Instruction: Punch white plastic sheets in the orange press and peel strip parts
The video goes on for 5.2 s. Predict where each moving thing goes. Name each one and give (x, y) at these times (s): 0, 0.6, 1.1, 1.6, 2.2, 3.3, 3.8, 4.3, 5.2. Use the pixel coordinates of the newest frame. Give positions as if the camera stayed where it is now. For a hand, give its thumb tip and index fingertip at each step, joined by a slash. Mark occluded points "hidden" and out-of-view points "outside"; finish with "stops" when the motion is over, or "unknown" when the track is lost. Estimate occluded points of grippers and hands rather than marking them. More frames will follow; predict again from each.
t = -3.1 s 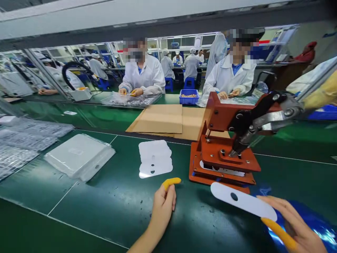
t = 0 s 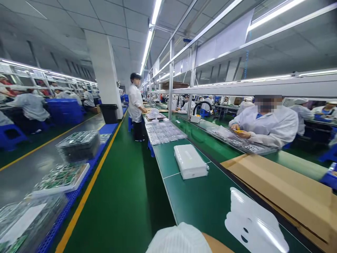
white oblong plastic sheet with hole: hidden (280, 191) (303, 172) stops
white oblong plastic sheet with hole: (247, 240) (247, 240) (247, 240) (247, 240) (247, 240) (247, 240) (247, 240) (247, 240) (267, 240)
white printed display strip: hidden hidden hidden hidden hidden outside (291, 245) hidden hidden

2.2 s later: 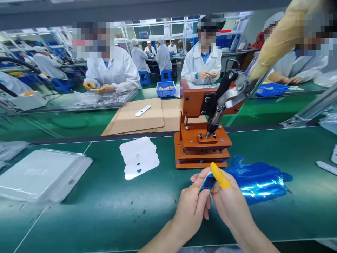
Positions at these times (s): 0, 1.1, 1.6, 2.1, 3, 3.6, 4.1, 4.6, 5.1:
white oblong plastic sheet with hole: (142, 169) (142, 169) (142, 169) (142, 169) (148, 172) (191, 180) (211, 157) (202, 152) (201, 151)
white printed display strip: (207, 183) (193, 198) (148, 166) (191, 196) (204, 152) (204, 152) hidden hidden hidden
blue protective film strip: (208, 183) (193, 205) (225, 193) hidden hidden hidden hidden hidden hidden
left hand: (209, 190)/(210, 211) (186, 176)/(200, 185) (141, 160)/(144, 153) (188, 200)/(181, 177) (140, 178)/(141, 177) (177, 173)/(177, 186) (178, 156)/(181, 152) (181, 156)/(183, 148) (178, 157)/(182, 152)
right hand: (210, 168)/(198, 172) (214, 193)/(206, 194) (277, 193)/(271, 186) unknown

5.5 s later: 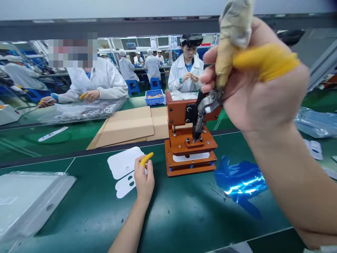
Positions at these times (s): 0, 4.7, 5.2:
left hand: (150, 163)/(152, 158) (174, 183)/(183, 182) (143, 188)/(149, 178)

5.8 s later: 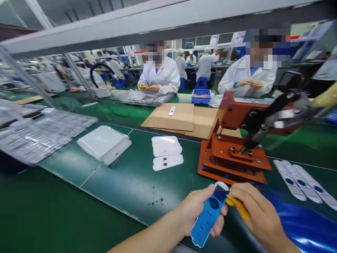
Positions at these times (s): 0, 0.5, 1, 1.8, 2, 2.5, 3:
white oblong plastic sheet with hole: (168, 164) (168, 164) (168, 164) (171, 164) (174, 162) (216, 182) (239, 166)
white printed display strip: (210, 214) (179, 165) (221, 192) (233, 166) (231, 166) (234, 164) hidden
blue protective film strip: (209, 218) (272, 206) hidden hidden hidden hidden hidden
left hand: (209, 181)/(225, 213) (174, 155)/(174, 151) (214, 191)/(207, 173) (166, 166)/(165, 164) (169, 159)/(167, 162) (203, 168)/(204, 177) (206, 158)/(206, 150)
right hand: (239, 200)/(230, 198) (317, 233)/(310, 221) (247, 214)/(243, 196) (253, 174)/(250, 164) (254, 172)/(251, 162) (251, 195)/(250, 179) (263, 178)/(260, 169)

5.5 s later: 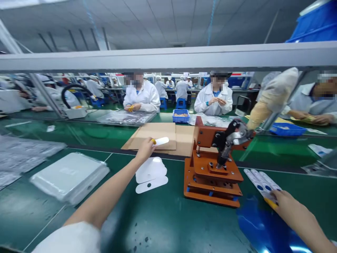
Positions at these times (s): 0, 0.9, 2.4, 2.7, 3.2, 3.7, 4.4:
white oblong plastic sheet with hole: (152, 185) (152, 185) (152, 185) (152, 185) (154, 186) (162, 193) (225, 194)
white printed display strip: (260, 188) (234, 229) (197, 207) (212, 212) (217, 183) (214, 181) (217, 181)
blue protective film strip: hidden (234, 228) (290, 238) hidden hidden hidden hidden
left hand: (157, 146)/(157, 145) (233, 229)/outside (194, 203)/(190, 193) (210, 216)/(202, 195) (144, 192)/(147, 186) (156, 195)/(151, 204) (194, 181)/(196, 184)
right hand: (271, 195)/(270, 197) (240, 219)/(233, 208) (300, 239)/(292, 229) (233, 232)/(228, 214) (235, 187)/(233, 180) (234, 187)/(232, 179) (243, 207)/(238, 193)

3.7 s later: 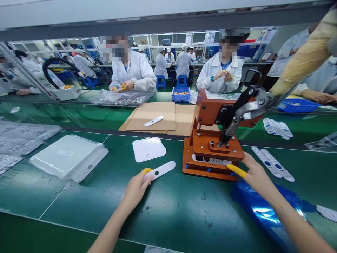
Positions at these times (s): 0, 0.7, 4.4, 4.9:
white oblong plastic sheet with hole: (159, 171) (222, 172) (209, 157) (209, 157)
bunch of white and blue printed strips: (277, 129) (277, 129) (247, 122) (253, 158)
left hand: (152, 174)/(148, 182) (191, 161)/(192, 163) (172, 150)/(171, 149) (185, 162)/(192, 159)
right hand: (232, 165)/(230, 157) (239, 183)/(235, 170) (244, 128)/(249, 129) (253, 145)/(269, 134)

